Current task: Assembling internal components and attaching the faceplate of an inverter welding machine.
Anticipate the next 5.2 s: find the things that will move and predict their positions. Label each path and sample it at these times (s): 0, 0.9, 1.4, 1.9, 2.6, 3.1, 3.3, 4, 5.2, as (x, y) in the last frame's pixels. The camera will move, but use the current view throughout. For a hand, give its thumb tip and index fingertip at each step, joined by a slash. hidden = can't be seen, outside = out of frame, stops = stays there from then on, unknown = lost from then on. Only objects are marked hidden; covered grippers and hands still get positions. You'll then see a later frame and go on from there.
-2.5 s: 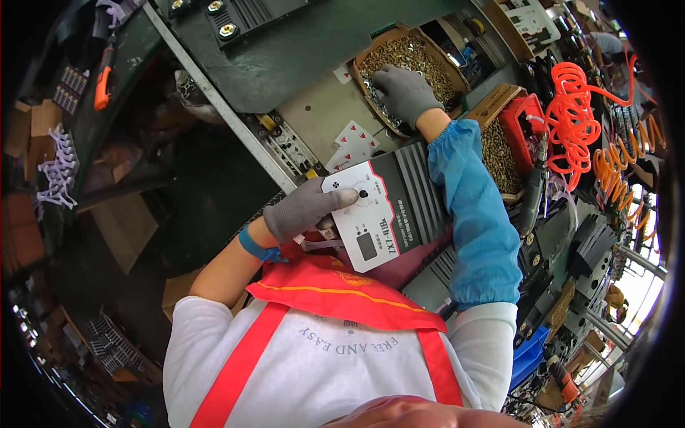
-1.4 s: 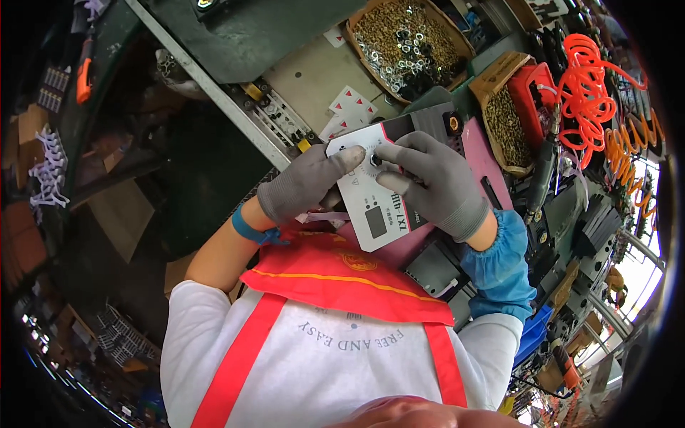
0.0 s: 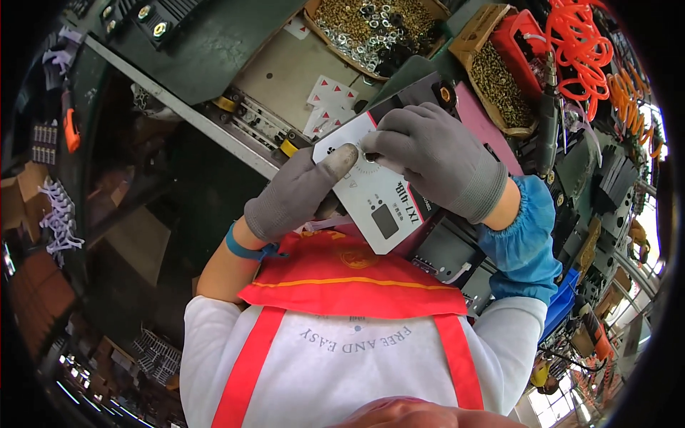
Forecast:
white and black welder faceplate: (387, 166) (393, 166) (396, 163) (397, 165) (402, 167) outside outside outside outside
gray pneumatic nut driver: (547, 128) (547, 128) (550, 116) (581, 181) (535, 208) (612, 174) (577, 167) (542, 123) (548, 121)
orange coiled air hose: (578, 51) (578, 51) (578, 51) (595, 52) hidden hidden (600, 53) (562, 17) (572, 17)
left hand: (351, 146)/(362, 165) (359, 154)/(363, 175) (354, 146)/(362, 169) (367, 154)/(371, 184) (373, 155)/(378, 177) outside outside (235, 78)/(226, 45) (178, 44)/(170, 18)
right hand: (392, 160)/(373, 146) (383, 175)/(389, 150) (534, 140)/(568, 126) (590, 156)/(602, 86) (549, 213)/(586, 132) (592, 168)/(603, 156) (561, 163)/(576, 156) (542, 150)/(566, 136) outside

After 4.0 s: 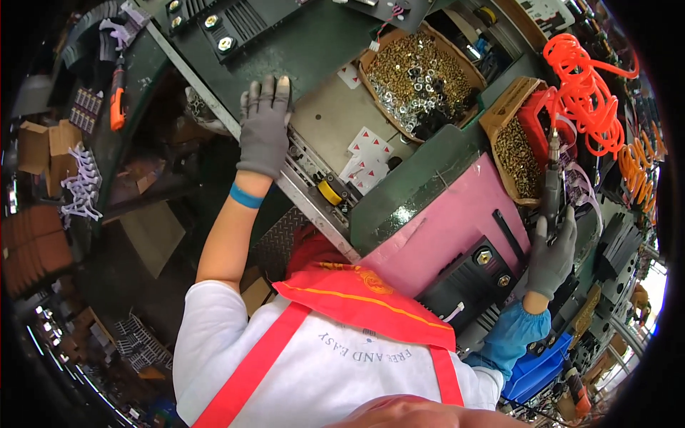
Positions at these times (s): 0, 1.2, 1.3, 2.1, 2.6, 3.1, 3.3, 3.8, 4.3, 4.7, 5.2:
black potentiometer with wire lead: hidden hidden hidden hidden (316, 90) (335, 116) (337, 116) (342, 116) (388, 174) (416, 230) (385, 244)
left hand: (287, 111)/(285, 79) (239, 63)/(237, 35) (239, 67)/(236, 38) (242, 59)/(237, 36) (255, 69)/(251, 42) (334, 86)/(331, 68) (340, 109)/(338, 97) (362, 117)/(360, 99) (402, 180)/(401, 120) (425, 240)/(428, 210) (380, 261)/(395, 248)
right hand: (548, 220)/(572, 207) (392, 3)/outside outside (327, 95)/(327, 84) (386, 156)/(373, 140) (445, 90)/(440, 77) (438, 86)/(434, 77) (440, 83)/(439, 73) (443, 192)/(434, 172) (435, 239)/(431, 221) (439, 297)/(427, 277)

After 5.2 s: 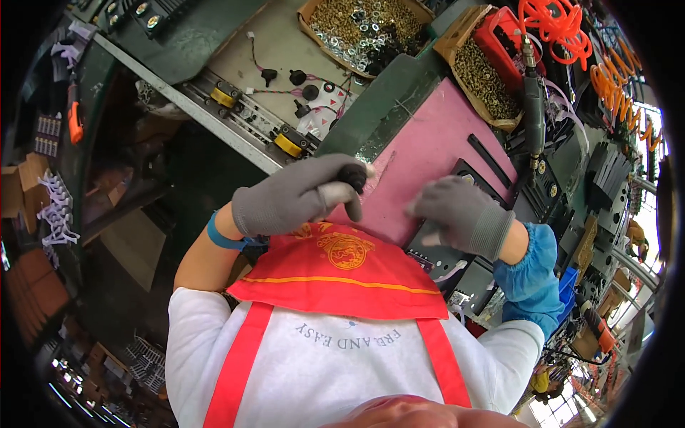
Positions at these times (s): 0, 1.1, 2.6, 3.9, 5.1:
white and black welder faceplate: (449, 233) (379, 171) (373, 168) (372, 175) (390, 173)
black potentiometer with wire lead: (352, 177) (356, 156) (355, 153) hidden (374, 160)
left hand: (351, 198)/(367, 184) (326, 172)/(343, 169) (338, 144)/(350, 175) (350, 160)/(353, 182) (357, 159)/(360, 181)
right hand: (429, 237)/(411, 215) (400, 214)/(382, 202) (389, 168)/(371, 151) (383, 166)/(359, 150) (524, 136)/(563, 120)

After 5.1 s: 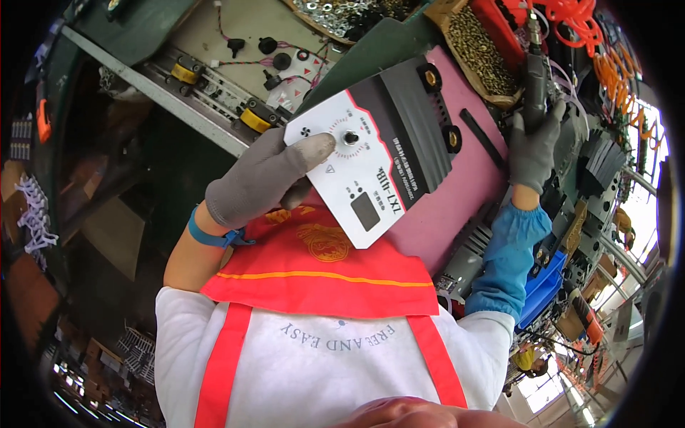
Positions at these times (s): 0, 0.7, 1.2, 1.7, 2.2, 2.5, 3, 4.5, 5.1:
white and black welder faceplate: (369, 153) (360, 166) (355, 175) (97, 63) (146, 28) (168, 3) (126, 29) stops
white and black welder faceplate: hidden hidden hidden (486, 259) (486, 259) (486, 259) hidden (482, 254) (492, 175)
gray pneumatic nut driver: (535, 88) (561, 173) (515, 188) (614, 142) (556, 102) (575, 105) (564, 104) (564, 104) hidden
orange coiled air hose: (567, 19) hidden hidden hidden (577, 10) (588, 12) (576, 6) stops
black potentiometer with wire lead: (268, 45) (268, 45) (268, 45) (268, 45) (268, 45) (268, 45) hidden (390, 163) (372, 132)
left hand: (330, 138)/(335, 161) (336, 142)/(344, 159) (349, 143)/(358, 160) (98, 62)/(88, 42) outside (194, 38)/(180, 9) (268, 39)/(262, 33) (382, 173)/(399, 144) (351, 143)/(360, 132)
right hand: (520, 113)/(563, 100) (600, 168)/(620, 77) (503, 167)/(570, 76) (591, 128)/(599, 130) (547, 117)/(569, 109) (573, 118)/(587, 104) outside (452, 262)/(446, 254) (497, 210)/(517, 180)

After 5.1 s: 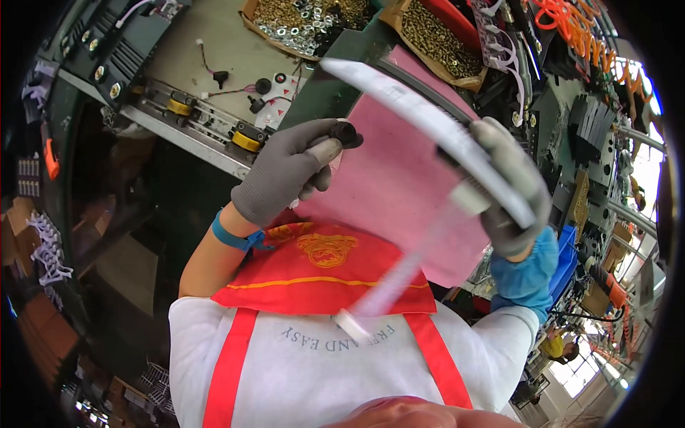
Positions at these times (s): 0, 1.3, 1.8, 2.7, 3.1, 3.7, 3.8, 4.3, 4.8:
white and black welder faceplate: (433, 134) (327, 147) (321, 140) (336, 152) (340, 151) (341, 149) (341, 149) (356, 146) (370, 158)
orange coiled air hose: (562, 19) (562, 19) (562, 19) (562, 19) (562, 19) (562, 19) (562, 19) (562, 19) (591, 45)
black potentiometer with wire lead: (344, 134) (315, 140) (311, 133) hidden hidden hidden hidden (335, 149) (335, 155)
left hand: (326, 147)/(335, 136) (302, 149)/(315, 156) (295, 126)/(315, 143) (304, 139)/(318, 152) (305, 140)/(317, 157) (315, 144)/(327, 145) (314, 145)/(326, 146) (313, 144)/(326, 160) (316, 150)/(325, 162)
right hand: (470, 177)/(481, 143) (300, 33)/(294, 29) (326, 127)/(307, 112) (343, 155)/(327, 132) (339, 154)/(321, 133) (350, 153)/(329, 134) (348, 156)/(330, 134) (555, 105)/(560, 87) (510, 69)/(535, 52)

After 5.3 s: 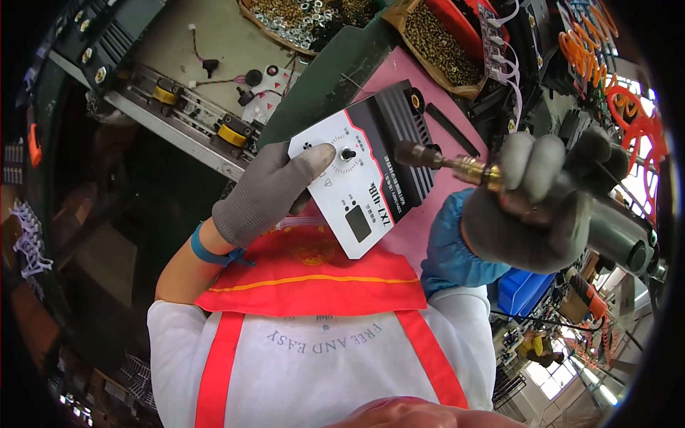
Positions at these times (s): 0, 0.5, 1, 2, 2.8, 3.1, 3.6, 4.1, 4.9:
white and black welder faceplate: (362, 169) (370, 171) (362, 147) stops
white and black welder faceplate: hidden hidden hidden hidden (516, 180) (516, 180) (513, 160) (500, 200) (411, 175)
gray pneumatic nut driver: (551, 203) (483, 182) (587, 130) hidden (530, 108) stops
orange coiled air hose: (637, 134) (584, 75) (601, 32) (564, 52) stops
black potentiometer with wire lead: (348, 154) (337, 148) (327, 143) stops
black potentiometer with wire lead: (210, 65) (210, 65) (208, 66) (187, 95) (339, 188) (383, 225) (373, 193) (384, 176) (395, 163)
left hand: (332, 148)/(335, 158) (336, 149)/(330, 179) (206, 76)/(215, 57) (176, 104)/(200, 89) (341, 226)/(346, 179) (376, 244)/(391, 213) (365, 210)/(385, 182) (380, 187)/(389, 166) (392, 173)/(388, 183)
right hand: (584, 212)/(625, 161) (453, 211)/(510, 121) (568, 128)/(585, 127) (271, 66)/(272, 66) (355, 210)/(359, 166) (396, 244)/(399, 216) (503, 184)/(510, 165) (526, 250)/(521, 204) (423, 243)/(414, 227)

